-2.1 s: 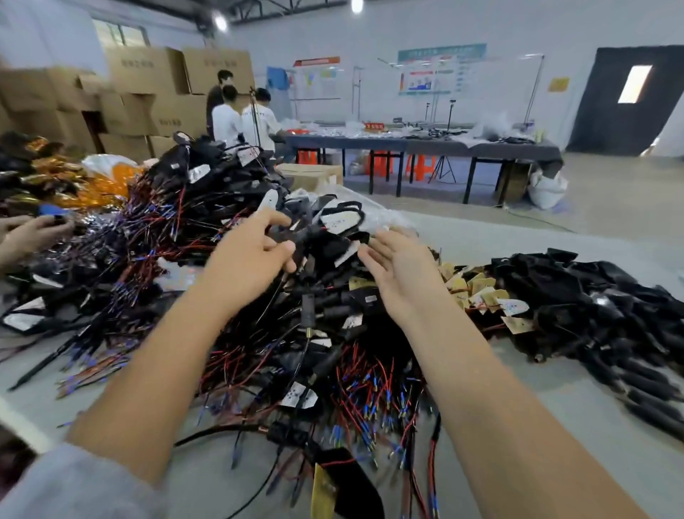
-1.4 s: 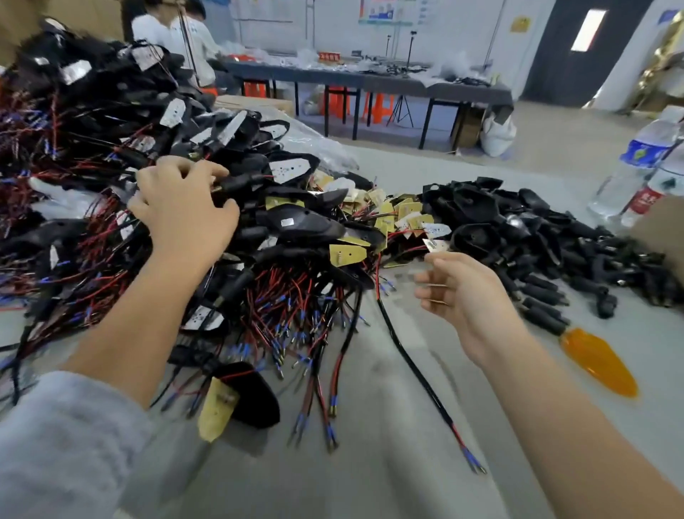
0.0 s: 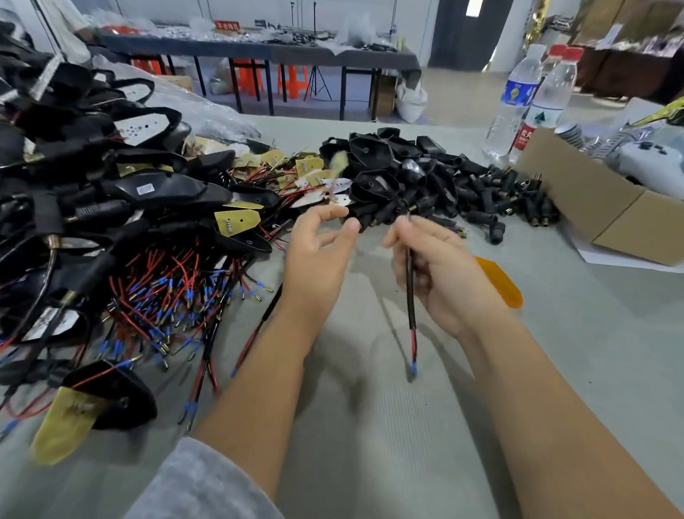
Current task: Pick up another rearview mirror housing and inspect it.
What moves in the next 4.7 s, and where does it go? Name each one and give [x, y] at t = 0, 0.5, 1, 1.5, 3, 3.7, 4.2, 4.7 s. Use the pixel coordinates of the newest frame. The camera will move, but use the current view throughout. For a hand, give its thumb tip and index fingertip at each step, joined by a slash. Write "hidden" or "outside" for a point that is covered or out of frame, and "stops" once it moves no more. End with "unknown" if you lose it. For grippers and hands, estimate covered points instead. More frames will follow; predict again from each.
black cable with LED board and red leads: [410, 280] [412, 245] [276, 180] [299, 196] [396, 244] [428, 231] [440, 219] [440, 245]
black pointed housing shell: hidden hidden hidden hidden [364, 267] [355, 272] [355, 272] [348, 260]
left hand: [353, 221]/[349, 212] [378, 241]/[392, 232] [288, 209]/[302, 200] [301, 217]/[318, 210] [360, 251]/[371, 253] [306, 224]/[316, 224] [353, 245]/[367, 248] [360, 264]/[368, 247]
right hand: [394, 220]/[388, 246] [405, 230]/[394, 246] [395, 174]/[392, 151] [353, 178]/[359, 194] [411, 221]/[391, 234] [452, 220]/[431, 225] [374, 238]/[370, 236] [361, 258]/[362, 254]

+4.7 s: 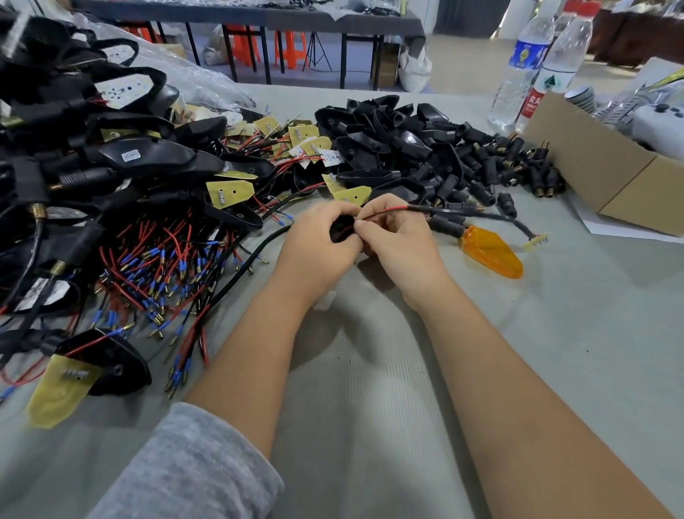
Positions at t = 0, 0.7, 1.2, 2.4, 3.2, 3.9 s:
black cable with LED board and red leads: [440, 212] [450, 214] [454, 217] [457, 220] [451, 221] [423, 208]
black pointed housing shell: [344, 228] [347, 224] [348, 218] [379, 201] [378, 195] [364, 197]
left hand: [357, 234]/[366, 217] [343, 238]/[339, 199] [330, 224]/[337, 200] [346, 210]/[335, 182] [353, 204]/[361, 178] [312, 181]/[334, 177]
right hand: [358, 228]/[359, 223] [376, 223]/[373, 218] [373, 216]/[374, 211] [369, 208]/[366, 203] [388, 198]/[369, 201] [390, 190]/[375, 195]

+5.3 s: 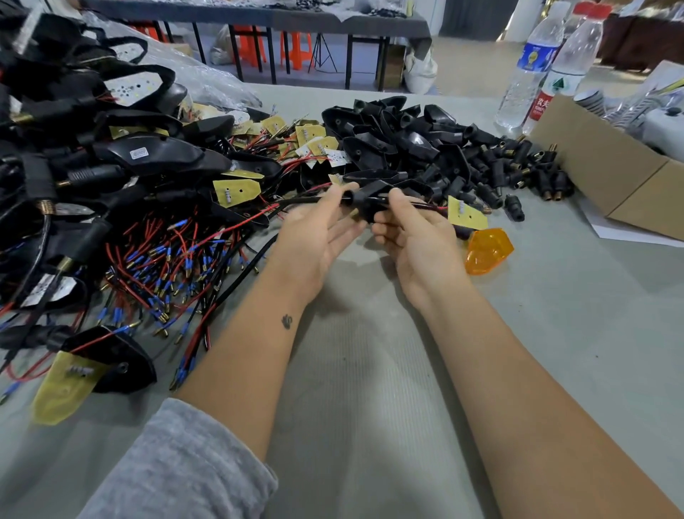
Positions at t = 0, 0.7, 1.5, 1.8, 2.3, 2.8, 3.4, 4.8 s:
black cable with LED board and red leads: [331, 197] [284, 185] [277, 191] [275, 190] [269, 182] [270, 181] [265, 181] [356, 184]
black pointed housing shell: [373, 199] [350, 187] [368, 200] [369, 205] [372, 211] [370, 213] [373, 214] [397, 294]
left hand: [334, 186]/[356, 188] [265, 174]/[304, 174] [273, 176]/[311, 180] [284, 178]/[317, 180] [322, 189]/[347, 186] [336, 192]/[352, 189] [336, 194]/[348, 189] [396, 278]/[407, 255]
right hand: [392, 192]/[381, 202] [392, 208]/[409, 180] [420, 192]/[419, 192] [426, 190]/[426, 191] [383, 208]/[384, 207] [380, 209]/[377, 210] [383, 202]/[391, 207] [399, 189]/[369, 204]

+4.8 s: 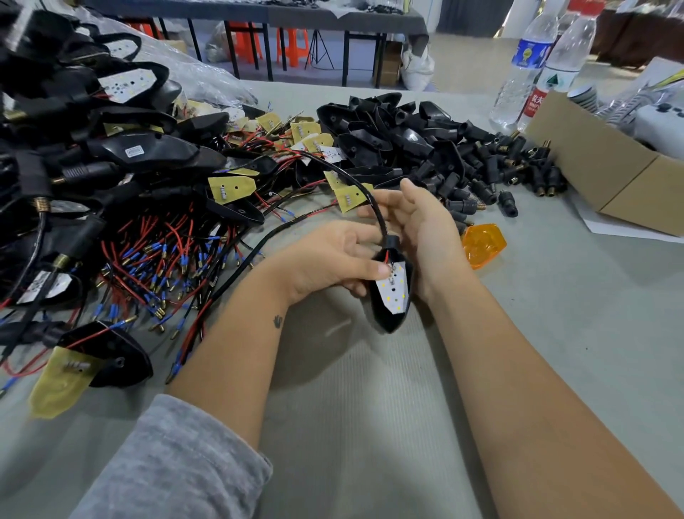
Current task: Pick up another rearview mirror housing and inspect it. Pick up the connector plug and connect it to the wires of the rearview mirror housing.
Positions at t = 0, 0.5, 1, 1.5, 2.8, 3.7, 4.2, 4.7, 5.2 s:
black cable with LED board and red leads: [351, 180] [409, 178] [354, 211] [328, 219] [311, 293] [307, 305] stops
black pointed housing shell: [391, 289] [388, 284] [392, 325] [408, 332] [378, 394] [364, 415] [365, 418] [357, 423] [361, 424]
black connector plug with brass thread: hidden hidden hidden hidden hidden [389, 196] [364, 208] [359, 214] [369, 213]
left hand: [390, 273]/[402, 251] [391, 261]/[394, 253] [290, 174]/[321, 183] [280, 172]/[302, 172] [325, 201]/[337, 196] [332, 204]/[341, 206] [341, 212]/[349, 216] [329, 206]/[324, 204] [350, 198]/[347, 203]
right hand: [393, 185]/[363, 200] [405, 196]/[402, 184] [360, 233]/[361, 222] [351, 248]/[345, 246] [397, 230]/[408, 209] [375, 194]/[378, 199] [373, 190]/[372, 191] [360, 197]/[359, 200] [370, 192]/[363, 197]

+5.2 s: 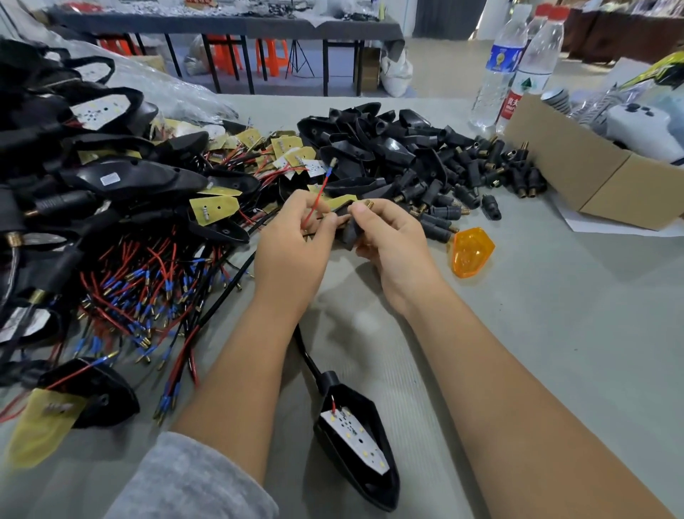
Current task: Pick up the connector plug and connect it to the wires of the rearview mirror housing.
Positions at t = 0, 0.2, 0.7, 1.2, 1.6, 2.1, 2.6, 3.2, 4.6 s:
black cable with LED board and red leads: [297, 330] [294, 331] [295, 332] [295, 325] [296, 325] [297, 329] [297, 329] [301, 336] [332, 319]
black pointed housing shell: [357, 444] [359, 444] [358, 445] [368, 458] [371, 460] [372, 460] [370, 462] [365, 475] [351, 473]
black connector plug with brass thread: [353, 228] [359, 223] [352, 230] [376, 211] [376, 209] [370, 212] [363, 212] [354, 219] [370, 216]
left hand: [333, 214]/[331, 220] [329, 212]/[342, 213] [326, 214]/[336, 209] [320, 220]/[336, 212] [329, 221]/[338, 215] [328, 215]/[336, 215] [322, 212]/[330, 213] [322, 231]/[331, 224] [342, 237]/[337, 213]
right hand: [353, 207]/[346, 212] [365, 202]/[359, 208] [353, 209]/[348, 214] [391, 195]/[381, 194] [391, 199]/[376, 196] [386, 198]/[371, 200] [372, 201]/[369, 196] [355, 215]/[357, 202] [378, 197]/[368, 204]

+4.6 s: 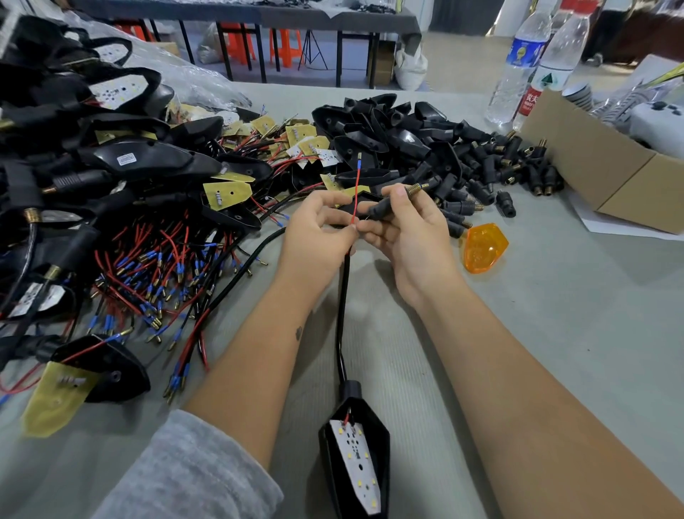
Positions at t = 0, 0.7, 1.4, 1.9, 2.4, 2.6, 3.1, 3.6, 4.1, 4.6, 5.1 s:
black cable with LED board and red leads: [342, 308] [343, 301] [353, 301] [349, 304] [349, 301] [366, 296] [369, 292] [371, 298] [360, 300] stops
black pointed housing shell: [356, 460] [355, 443] [324, 444] [325, 454] [319, 441] [323, 432] [327, 431] [330, 439] [336, 442] [338, 440] [334, 436]
black connector plug with brass thread: [385, 205] [404, 206] [378, 217] [381, 217] [383, 219] [391, 214] [395, 212] [392, 210] [376, 211] stops
left hand: [355, 226]/[351, 201] [365, 226]/[363, 196] [366, 237]/[356, 199] [363, 236]/[361, 195] [302, 171]/[330, 166] [307, 185]/[326, 186] [355, 223]/[363, 221] [355, 220]/[363, 226] [347, 217]/[354, 220] [338, 206]/[342, 214] [340, 210]/[343, 209]
right hand: [393, 187]/[383, 194] [416, 182]/[397, 192] [388, 188]/[369, 184] [401, 193]/[382, 194] [408, 200]/[392, 205] [420, 201]/[401, 202] [424, 199]/[404, 200] [419, 196]/[400, 197] [376, 208]/[386, 196] stops

